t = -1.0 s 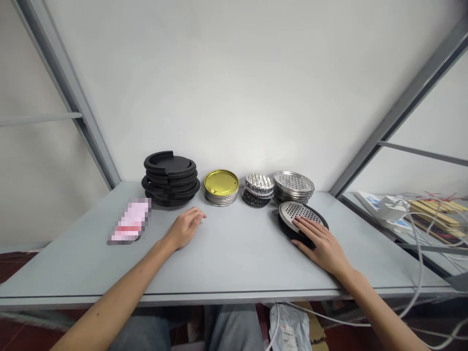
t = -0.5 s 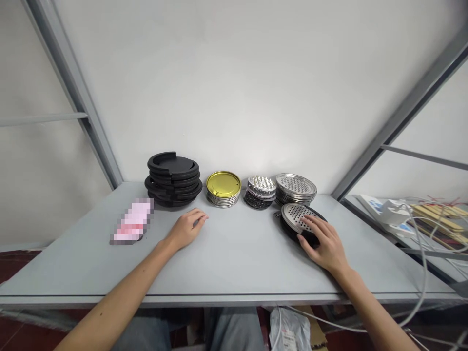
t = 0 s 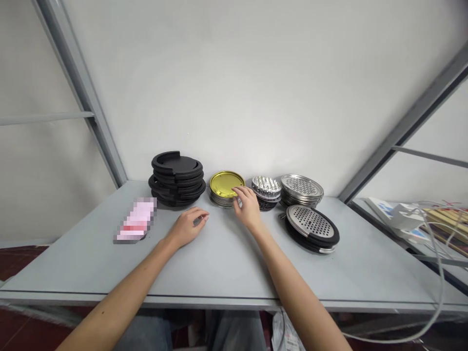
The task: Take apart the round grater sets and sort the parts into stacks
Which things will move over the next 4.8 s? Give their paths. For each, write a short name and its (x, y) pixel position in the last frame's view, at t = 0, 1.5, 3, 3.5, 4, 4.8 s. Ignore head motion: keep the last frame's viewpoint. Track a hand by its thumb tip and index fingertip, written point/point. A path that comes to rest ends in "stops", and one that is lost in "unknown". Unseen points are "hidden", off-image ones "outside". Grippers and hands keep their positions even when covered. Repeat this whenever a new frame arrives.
gold round metal tray: (227, 183) (221, 220) (225, 232) stops
left hand: (206, 217)/(210, 217) (215, 232)/(219, 221) (213, 243)/(217, 219) (213, 241)/(216, 219) unknown
right hand: (238, 200)/(234, 192) (239, 221)/(236, 223) (256, 203)/(261, 190) (260, 200)/(264, 189) (261, 199)/(270, 184) (262, 198)/(270, 183)

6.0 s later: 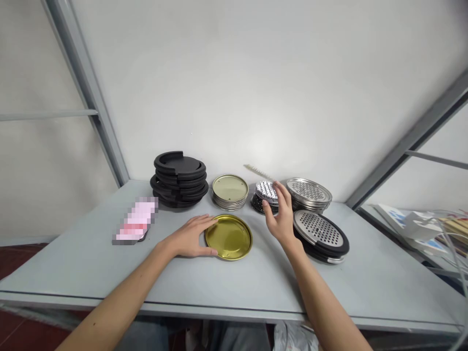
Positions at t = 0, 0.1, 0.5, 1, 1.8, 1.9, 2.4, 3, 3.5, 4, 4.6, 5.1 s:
thin silver grater disc: (260, 173) (256, 178) (245, 226) (238, 223) (241, 223) (242, 223) (240, 219) (236, 236) (236, 237) (237, 241) stops
left hand: (216, 256)/(219, 220) (217, 257)/(221, 219) (218, 258)/(217, 218) (219, 250)/(218, 217) (216, 256)/(217, 218) (216, 256)/(216, 218) (216, 255)/(216, 218) (216, 255)/(216, 218) (217, 256)/(217, 219) (221, 262)/(220, 222) (221, 262)/(219, 222) (223, 248)/(221, 227)
right hand: (266, 201)/(272, 183) (264, 204)/(265, 188) (261, 217)/(258, 216) (253, 223)/(249, 225) (256, 214)/(254, 215) (258, 212)/(257, 209) (256, 213)/(254, 208) (248, 224)/(246, 222) (248, 225)/(246, 225) (248, 223)/(244, 229) (247, 225)/(243, 228) (241, 234)/(238, 227)

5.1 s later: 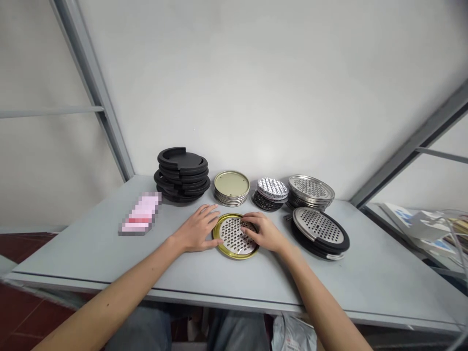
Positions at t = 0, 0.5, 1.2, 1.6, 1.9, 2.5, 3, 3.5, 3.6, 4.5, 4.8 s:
left hand: (224, 241)/(222, 221) (222, 237)/(218, 227) (223, 237)/(218, 226) (223, 237)/(220, 225) (222, 237)/(223, 221) (222, 252)/(226, 221) (221, 254)/(226, 221) (222, 254)/(227, 221) (222, 253)/(226, 221) (217, 241)/(211, 238) (219, 265)/(230, 219)

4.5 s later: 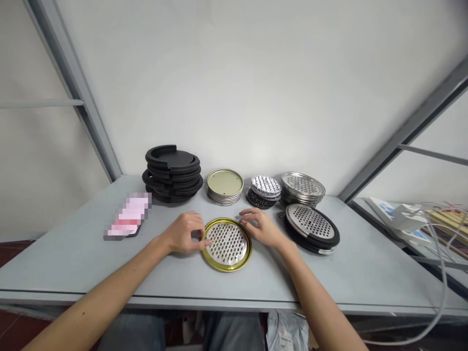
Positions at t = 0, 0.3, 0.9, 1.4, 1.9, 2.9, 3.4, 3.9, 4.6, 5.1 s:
gold round metal tray: (227, 245) (226, 245) (225, 233) stops
thin silver grater disc: (227, 244) (226, 244) (224, 233) stops
left hand: (211, 242)/(204, 240) (212, 267)/(223, 219) (217, 259)/(217, 215) (217, 259)/(217, 222) (217, 259)/(218, 222) (217, 258)/(225, 218) (218, 257)/(225, 219) (220, 249)/(226, 221) (226, 234)/(227, 224) (226, 237)/(227, 225)
right hand: (243, 222)/(238, 223) (244, 225)/(238, 226) (236, 226)/(232, 221) (233, 230)/(230, 223) (235, 227)/(230, 221) (227, 226)/(226, 217) (229, 220)/(226, 218) (230, 216)/(226, 218) stops

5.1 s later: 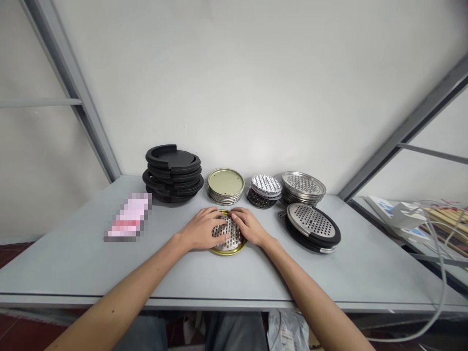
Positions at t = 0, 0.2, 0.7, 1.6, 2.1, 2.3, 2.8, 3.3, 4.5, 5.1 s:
thin silver grater disc: (226, 234) (226, 235) (225, 235) (224, 235) (224, 235) (225, 235) (225, 235) (226, 236) (227, 235) (234, 228)
left hand: (228, 236)/(229, 225) (228, 238)/(229, 225) (227, 235)/(229, 225) (225, 231)/(229, 226) (225, 232)/(228, 228) (225, 233)/(228, 228) (227, 234)/(229, 227) (227, 234)/(229, 227) (222, 227)/(227, 217) (222, 262)/(226, 207)
right hand: (232, 215)/(227, 216) (232, 217)/(225, 215) (231, 221)/(225, 218) (230, 225)/(225, 216) (230, 227)/(228, 205) (230, 227)/(229, 205) (228, 230)/(227, 209) (228, 227)/(225, 212) (238, 217)/(233, 209) (245, 210)/(243, 208)

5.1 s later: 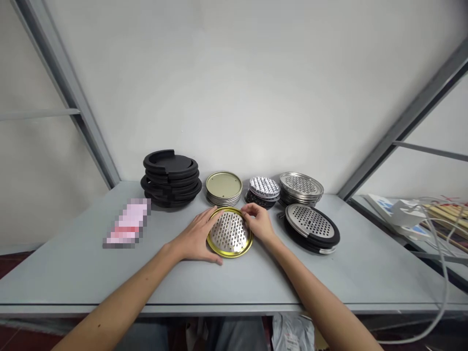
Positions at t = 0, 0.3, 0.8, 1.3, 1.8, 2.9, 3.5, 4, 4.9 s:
gold round metal tray: (230, 232) (227, 237) (223, 235) (221, 232) (221, 234) (220, 237) stops
thin silver grater disc: (230, 232) (227, 237) (222, 236) (221, 234) (219, 235) (218, 239) (218, 239) hidden hidden
silver perforated rimmed lid: (301, 184) (301, 184) (301, 184) (301, 184) (298, 184) (279, 169) (226, 211) (223, 222) (221, 228)
left hand: (221, 266)/(224, 211) (216, 266)/(223, 217) (213, 262)/(219, 219) (213, 260)/(218, 218) (213, 260)/(217, 217) (216, 249)/(214, 205) (216, 242)/(204, 192) (215, 254)/(208, 195) (212, 257)/(210, 207)
right hand: (243, 213)/(241, 211) (241, 218)/(237, 217) (244, 213)/(239, 208) (243, 213)/(238, 209) (297, 191)/(295, 187) (291, 181)/(286, 180) (247, 197)/(246, 199) (241, 207)/(239, 213) (232, 215)/(233, 224)

